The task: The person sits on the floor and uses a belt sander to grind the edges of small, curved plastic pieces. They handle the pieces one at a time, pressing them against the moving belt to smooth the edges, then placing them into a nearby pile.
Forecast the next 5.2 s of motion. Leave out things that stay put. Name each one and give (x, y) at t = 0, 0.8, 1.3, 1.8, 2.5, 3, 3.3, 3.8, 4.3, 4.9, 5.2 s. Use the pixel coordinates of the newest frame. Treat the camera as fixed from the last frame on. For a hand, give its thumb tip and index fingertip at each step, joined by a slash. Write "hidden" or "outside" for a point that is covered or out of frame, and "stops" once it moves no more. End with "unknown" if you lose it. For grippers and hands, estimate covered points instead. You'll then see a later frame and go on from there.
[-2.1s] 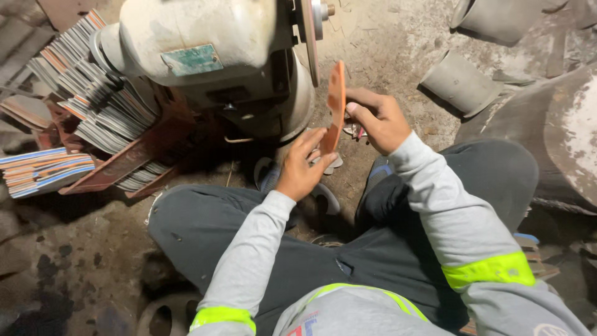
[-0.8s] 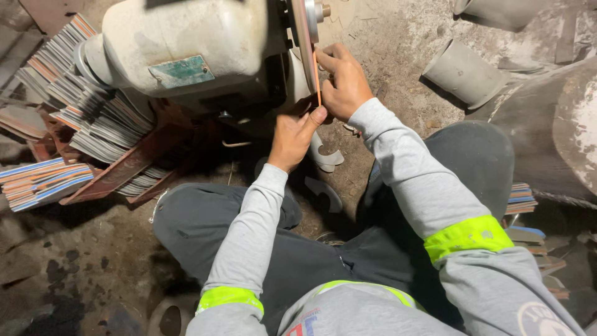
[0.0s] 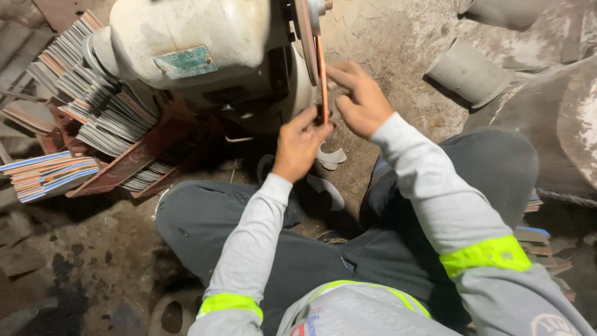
orange curved plastic piece: (323, 82) (339, 135) (330, 103) (321, 88) (323, 104) (327, 108) (323, 95) (343, 126) (344, 97) (322, 91) (330, 137)
left hand: (331, 126)/(322, 105) (365, 177)/(352, 156) (336, 141)/(330, 116) (320, 105)/(327, 97) (330, 140)/(327, 114) (333, 148)/(318, 120) (330, 129)/(324, 106) (322, 148)/(323, 109) (350, 144)/(333, 117) (335, 141)/(338, 124) (318, 170)/(315, 143)
right hand: (343, 96)/(322, 64) (357, 156)/(343, 127) (340, 105)/(335, 77) (330, 77)/(317, 50) (341, 112)/(324, 86) (362, 116)/(336, 96) (339, 100)/(322, 79) (362, 111)/(346, 106) (345, 118)/(358, 102) (343, 104)/(319, 67) (361, 155)/(337, 117)

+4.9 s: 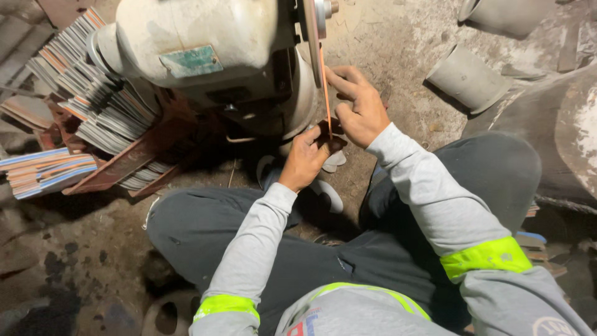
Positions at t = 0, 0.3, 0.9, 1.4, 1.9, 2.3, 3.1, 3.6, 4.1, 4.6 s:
orange curved plastic piece: (326, 93) (331, 141) (331, 148) (271, 159) (302, 173) (325, 185) (332, 187) stops
grey curved plastic piece: (330, 192) (330, 192) (330, 192) (327, 191) (333, 185) (334, 190) (340, 205) stops
grey curved plastic piece: (335, 159) (335, 159) (335, 159) (335, 159) (335, 159) (335, 162) (343, 128) (321, 76) (329, 114) (322, 82)
left hand: (336, 144)/(340, 127) (319, 172)/(317, 145) (325, 172)/(308, 141) (261, 147)/(258, 141) (289, 156)/(287, 155) (318, 165)/(319, 164) (340, 156)/(348, 145) (328, 104)/(332, 102) (335, 154)/(331, 132) (331, 118)/(334, 119)
right hand: (346, 107)/(323, 69) (363, 158)/(340, 119) (337, 146)/(342, 139) (321, 181)/(333, 170) (328, 185)/(336, 171) (333, 161)/(328, 147) (356, 98)/(347, 94) (335, 70)/(322, 38) (359, 119)/(333, 91) (342, 85)/(323, 52)

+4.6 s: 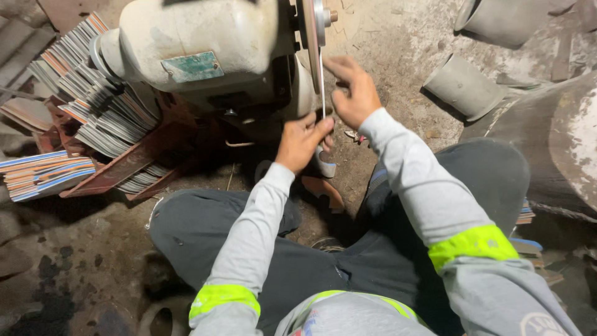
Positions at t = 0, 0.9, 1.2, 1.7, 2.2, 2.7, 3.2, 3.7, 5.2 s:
grey curved plastic piece: (322, 89) (333, 106) (321, 81) (338, 125) (345, 141) (323, 96) (327, 126) (324, 105) (326, 132)
left hand: (330, 124)/(333, 125) (334, 151)/(326, 132) (326, 110)/(331, 109) (347, 170)/(343, 156) (342, 173)/(331, 129) (318, 107)/(327, 103) (330, 155)/(331, 136) (323, 123)/(328, 115) (320, 154)/(316, 128)
right hand: (341, 91)/(323, 59) (358, 117)/(340, 80) (338, 83)/(322, 49) (355, 140)/(335, 102) (364, 129)/(357, 109) (336, 91)/(320, 62) (352, 132)/(328, 106) (338, 103)/(323, 78) (371, 129)/(342, 111)

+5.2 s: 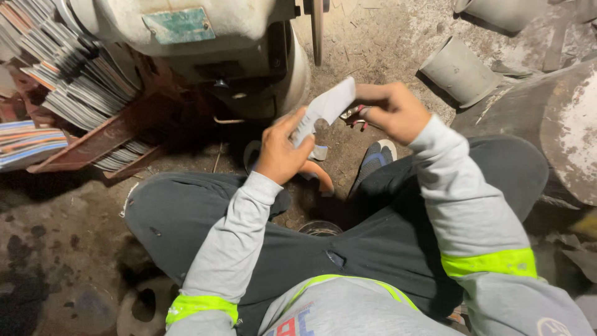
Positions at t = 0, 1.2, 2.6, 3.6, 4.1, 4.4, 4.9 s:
orange curved plastic piece: (319, 173) (319, 173) (319, 173) (319, 173) (319, 173) (311, 169) (293, 134)
grey curved plastic piece: (326, 193) (326, 193) (326, 193) (326, 193) (314, 172) (307, 159) (294, 135)
grey curved plastic piece: (324, 107) (319, 55) (321, 57) (291, 134) (312, 179) (312, 178) (295, 132)
left hand: (314, 133)/(311, 105) (322, 87)/(328, 76) (326, 95)/(329, 82) (275, 131)/(265, 109) (287, 154)/(278, 132) (290, 155)/(280, 133) (277, 127)/(255, 123)
right hand: (369, 108)/(339, 88) (338, 56)/(322, 18) (337, 63)/(322, 22) (310, 149)/(307, 136) (315, 183)/(327, 162) (312, 186)/(329, 168) (304, 153)/(306, 130)

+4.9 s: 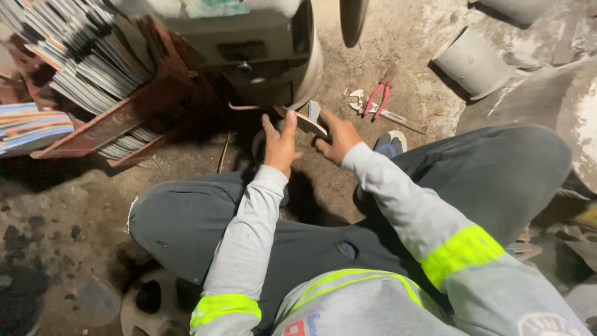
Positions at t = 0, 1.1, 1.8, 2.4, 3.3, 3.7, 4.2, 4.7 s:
grey curved plastic piece: (306, 124) (318, 130) hidden hidden hidden hidden hidden hidden
grey curved plastic piece: (308, 120) (313, 124) (574, 224) (492, 217) hidden hidden hidden hidden
grey curved plastic piece: (314, 111) (314, 111) (314, 111) (314, 111) (312, 118) (325, 97) (355, 68) (339, 51)
left hand: (290, 115)/(266, 111) (311, 121)/(309, 100) (319, 125)/(318, 106) (305, 118)/(307, 103) (293, 136)/(285, 119) (311, 142)/(303, 116) (351, 117)/(345, 100) (339, 96)/(340, 79)
right hand: (317, 142)/(319, 119) (325, 152)/(325, 122) (575, 228)/(586, 232) (487, 196)/(486, 201) (314, 130)/(313, 120) (316, 115)/(330, 95) (363, 98)/(360, 61) (357, 64)/(341, 21)

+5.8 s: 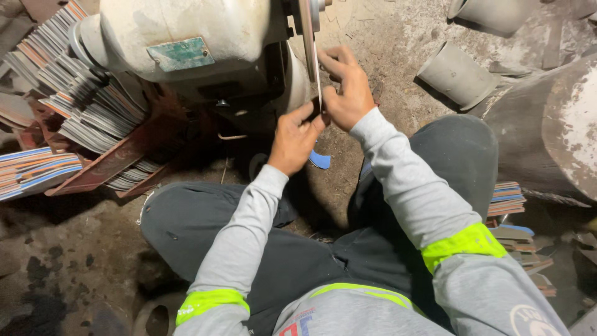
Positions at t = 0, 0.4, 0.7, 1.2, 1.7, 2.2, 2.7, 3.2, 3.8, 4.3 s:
grey curved plastic piece: (318, 79) (336, 112) (320, 92) (326, 107) (317, 77) (339, 101) (316, 70) (337, 134) (319, 89) (320, 102)
left hand: (326, 120)/(328, 104) (333, 159)/(326, 136) (331, 142)/(332, 124) (331, 162)/(326, 139) (324, 116)/(324, 95) (331, 152)/(322, 125) (319, 103)/(321, 96) (362, 180)/(349, 154) (322, 116)/(324, 108) (322, 130)/(329, 117)
right hand: (333, 88)/(317, 52) (349, 113)/(335, 87) (335, 96)/(317, 65) (343, 127)/(326, 99) (332, 89)/(318, 51) (351, 116)/(337, 98) (330, 81)/(315, 48) (356, 147)/(344, 123) (333, 88)/(316, 53) (335, 100)/(317, 67)

